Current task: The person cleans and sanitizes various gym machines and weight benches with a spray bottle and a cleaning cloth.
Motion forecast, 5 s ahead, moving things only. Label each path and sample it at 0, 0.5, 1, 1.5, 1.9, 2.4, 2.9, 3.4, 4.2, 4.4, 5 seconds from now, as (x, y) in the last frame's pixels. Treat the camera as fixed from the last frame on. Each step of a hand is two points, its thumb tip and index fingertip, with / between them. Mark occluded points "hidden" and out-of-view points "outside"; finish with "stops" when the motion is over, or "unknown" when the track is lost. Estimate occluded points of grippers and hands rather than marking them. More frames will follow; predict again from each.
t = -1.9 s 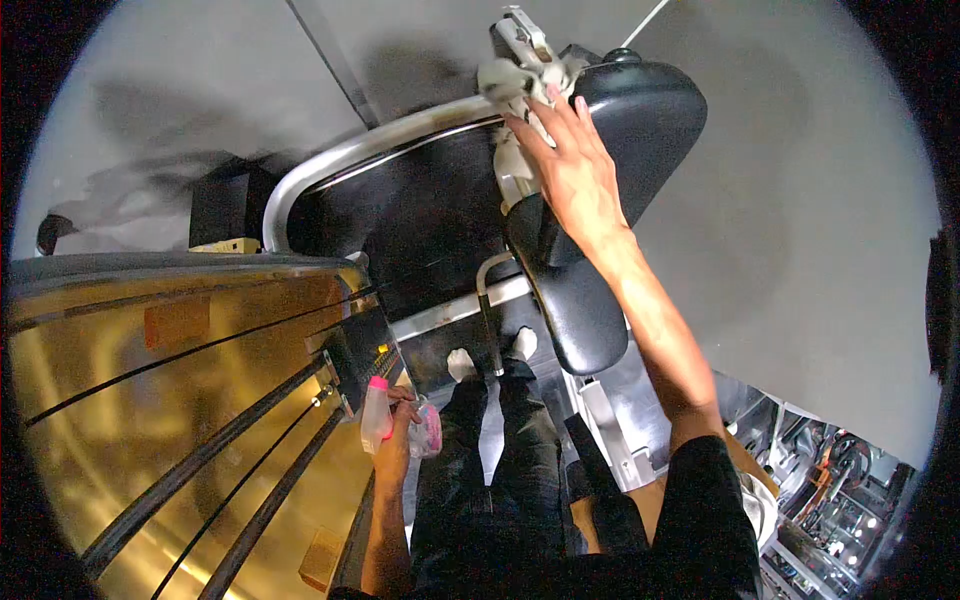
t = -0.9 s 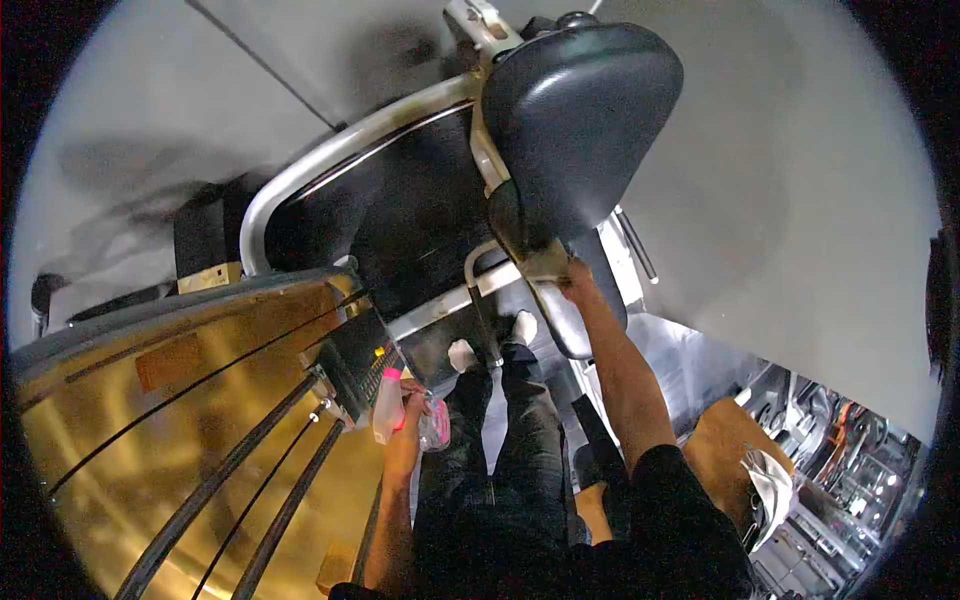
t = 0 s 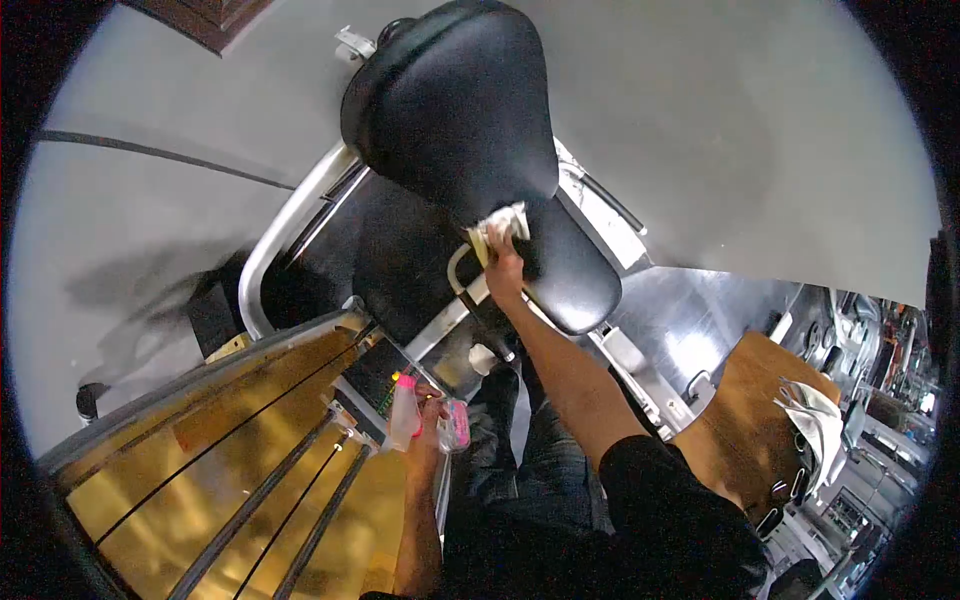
clear spray bottle with pink nozzle: (429, 418) (469, 390) (519, 364) (534, 363) (524, 362) (489, 353) (455, 350) (463, 351) (466, 353) (469, 359) (479, 357)
off-white cleaning cloth: (499, 229) (539, 376) (573, 402) (598, 379) (613, 279) (577, 250) (595, 258) (591, 285) (591, 284) (582, 315) (606, 254)
left hand: (436, 397)/(434, 395) (486, 385)/(482, 384) (532, 362)/(524, 364) (548, 359)/(542, 356) (535, 353)/(531, 350) (499, 343)/(495, 342) (465, 336)/(462, 335) (470, 338)/(467, 336) (475, 340)/(472, 341) (476, 344)/(472, 344) (487, 344)/(483, 344)
right hand: (492, 248)/(491, 223) (560, 367)/(548, 364) (592, 401)/(580, 400) (619, 378)/(602, 372) (611, 278)/(620, 276) (563, 263)/(578, 247) (579, 274)/(584, 259) (587, 298)/(593, 277) (592, 312)/(586, 289) (594, 331)/(589, 316) (600, 261)/(611, 253)

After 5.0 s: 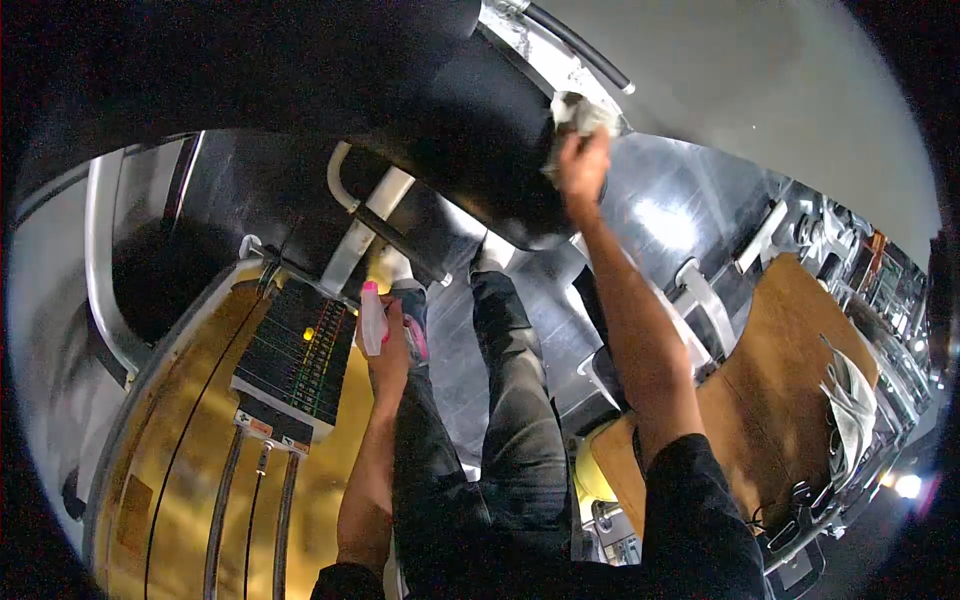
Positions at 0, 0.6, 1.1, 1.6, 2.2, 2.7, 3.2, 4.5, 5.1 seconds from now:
clear spray bottle with pink nozzle: (387, 325) (378, 313) (390, 322) (362, 356) (321, 369) (307, 371) (300, 362) (425, 331) (427, 337)
off-white cleaning cloth: (581, 123) (440, 96) (428, 134) (384, 154) (273, 156) (308, 102) (553, 131) (523, 46) (608, 155)
left hand: (395, 303)/(390, 301) (389, 294)/(384, 295) (399, 303)/(392, 301) (368, 336)/(363, 334) (325, 350)/(322, 349) (309, 354)/(308, 353) (301, 345)/(300, 344) (436, 310)/(427, 304) (442, 318)/(432, 314)
right hand: (572, 136)/(588, 122) (444, 136)/(427, 111) (456, 175)/(444, 138) (424, 200)/(401, 176) (287, 137)/(281, 111) (341, 140)/(312, 118) (562, 151)/(579, 129) (549, 42)/(554, 27) (619, 189)/(610, 171)

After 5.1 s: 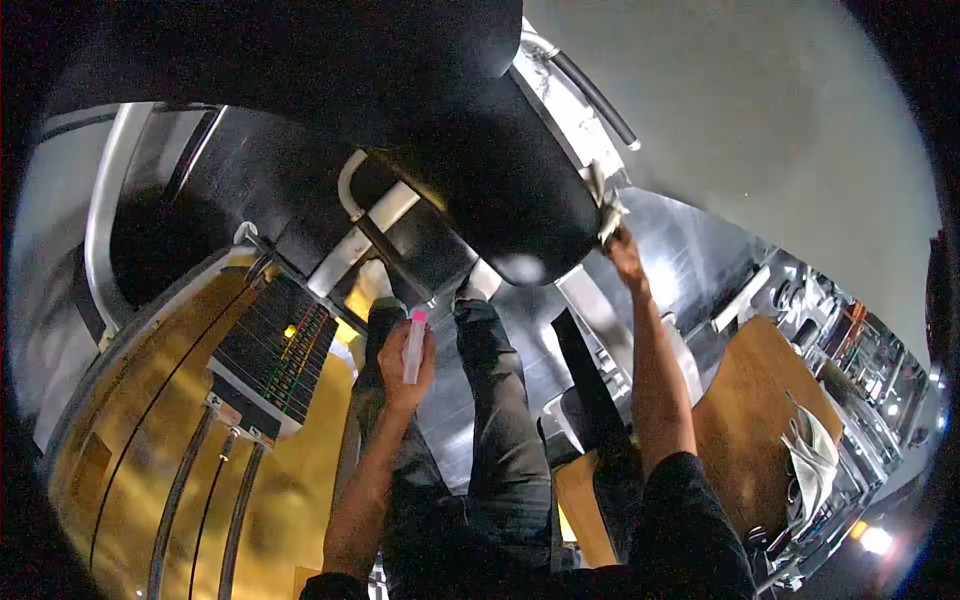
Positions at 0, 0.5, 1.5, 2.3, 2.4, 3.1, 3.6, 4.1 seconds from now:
clear spray bottle with pink nozzle: (413, 351) (372, 358) (355, 355) (369, 335) (369, 339) (359, 344) (352, 340) (340, 335)
off-white cleaning cloth: (605, 206) (497, 290) (446, 285) (375, 248) (393, 268) (375, 237) (370, 205) (340, 205)
left hand: (429, 335)/(420, 330) (388, 342)/(381, 339) (368, 349)/(362, 343) (376, 322)/(373, 319) (375, 325)/(371, 322) (366, 331)/(361, 328) (359, 326)/(355, 325) (349, 323)/(343, 318)
right hand: (610, 239)/(604, 221) (503, 277)/(494, 272) (453, 287)/(451, 283) (390, 271)/(374, 248) (415, 298)/(396, 280) (392, 276)/(374, 259) (393, 241)/(381, 220) (370, 233)/(340, 216)

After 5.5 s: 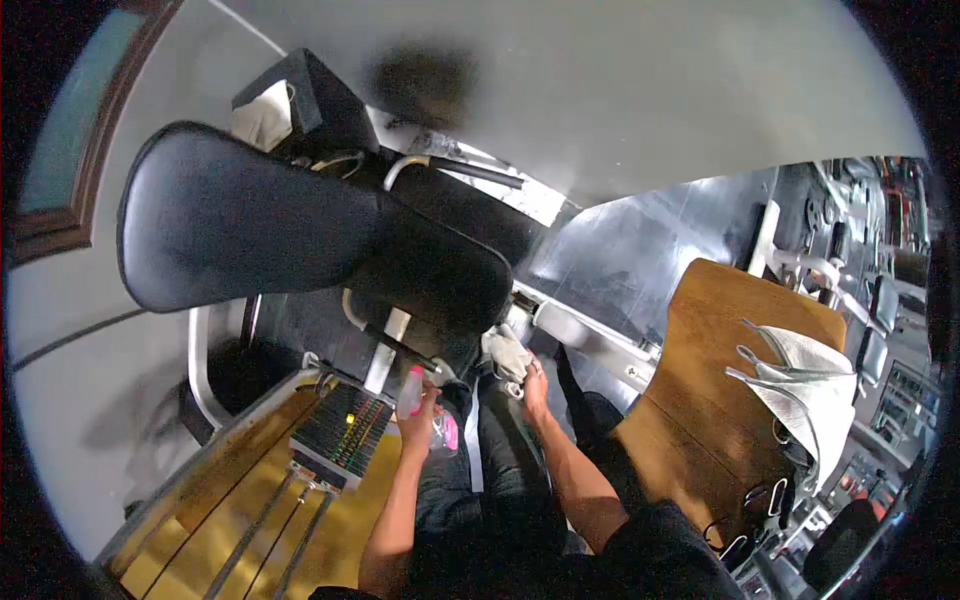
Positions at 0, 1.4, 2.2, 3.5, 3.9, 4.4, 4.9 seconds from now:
clear spray bottle with pink nozzle: (425, 411) (388, 263) (403, 249) (387, 242) (384, 238) stops
off-white cleaning cloth: (507, 357) (516, 311) (539, 183) (390, 180) (362, 166) (413, 178) (450, 168)
left hand: (434, 389)/(430, 384) (401, 243)/(399, 240) (418, 234)/(419, 236) (402, 233)/(403, 231) stops
right hand: (527, 364)/(523, 353) (544, 316)/(522, 305) (532, 187)/(550, 176) (405, 202)/(396, 192) (371, 182)/(363, 172) (417, 174)/(406, 176) (469, 187)/(455, 174)

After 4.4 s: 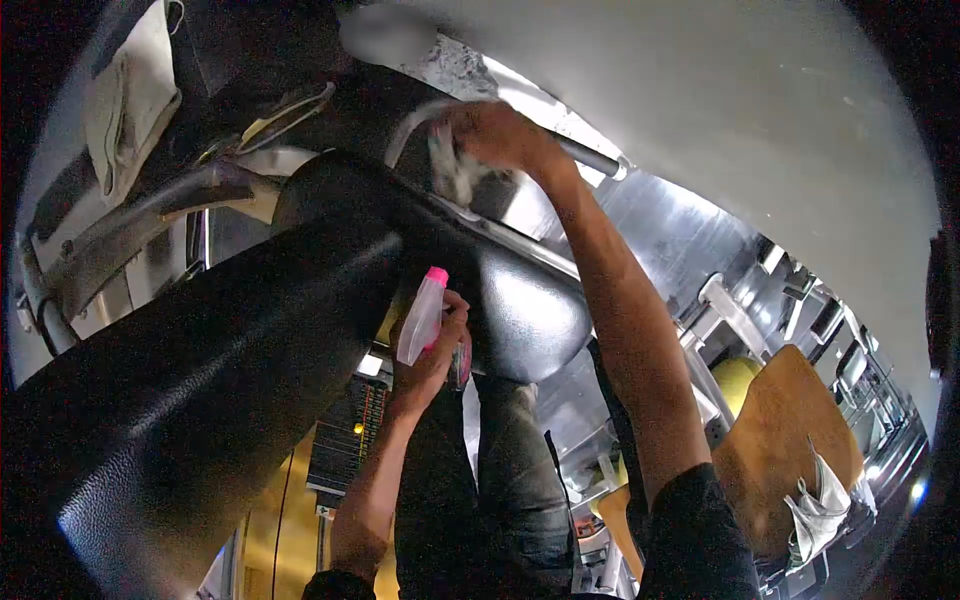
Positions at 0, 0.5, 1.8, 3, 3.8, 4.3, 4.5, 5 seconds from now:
clear spray bottle with pink nozzle: (434, 328) (438, 325) (435, 470) outside outside outside outside outside
off-white cleaning cloth: (453, 162) (509, 132) (598, 270) (637, 570) (582, 581) (547, 577) (548, 589) (531, 588)
left hand: (465, 313)/(461, 305) (472, 310)/(464, 297) (463, 447)/(453, 428) outside outside outside outside outside
right hand: (463, 156)/(436, 154) (541, 170)/(520, 146) (603, 291)/(629, 269) (639, 579)/(628, 566) (578, 590)/(583, 573) (538, 583)/(549, 576) (537, 594)/(552, 588) (516, 595)/(528, 587)

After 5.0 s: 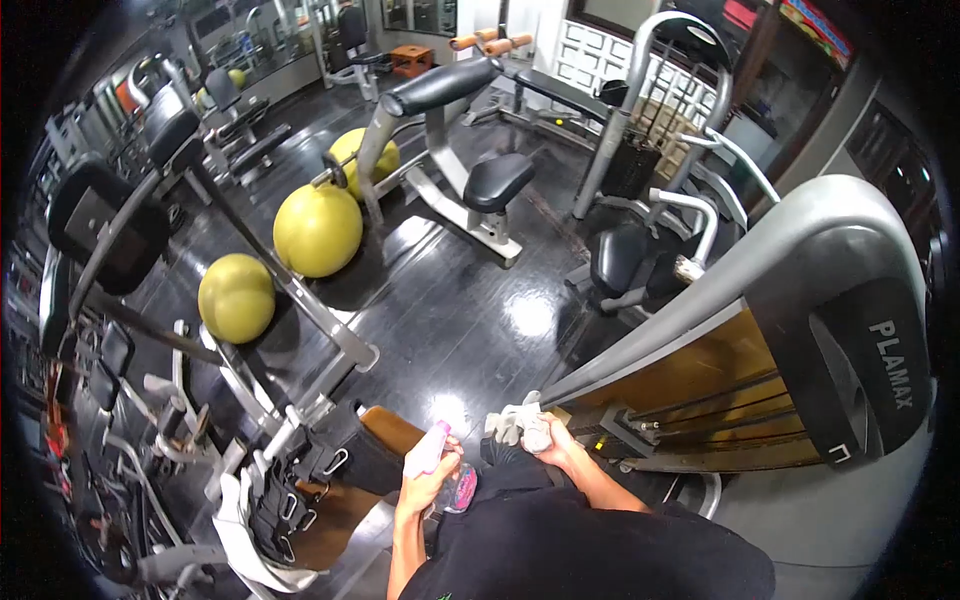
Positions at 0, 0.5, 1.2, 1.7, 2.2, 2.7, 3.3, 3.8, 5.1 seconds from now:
clear spray bottle with pink nozzle: (446, 469) (459, 397) (497, 293) (464, 272) (421, 258) (446, 285) (457, 325) (464, 295) (571, 102)
off-white cleaning cloth: (521, 424) (522, 367) (565, 331) (539, 296) (523, 301) (501, 312) (503, 335) (524, 307) (594, 128)
left hand: (458, 456)/(456, 440) (476, 384)/(467, 365) (505, 279)/(499, 270) (470, 257)/(459, 244) (428, 250)/(423, 247) (454, 283)/(447, 281) (464, 324)/(458, 323) (470, 297)/(466, 293) (578, 104)/(578, 101)
right hand: (539, 414)/(523, 414) (525, 364)/(522, 354) (572, 317)/(562, 318) (557, 297)/(551, 299) (537, 297)/(532, 299) (517, 313)/(512, 318) (505, 336)/(510, 345) (530, 296)/(529, 313) (599, 126)/(594, 129)

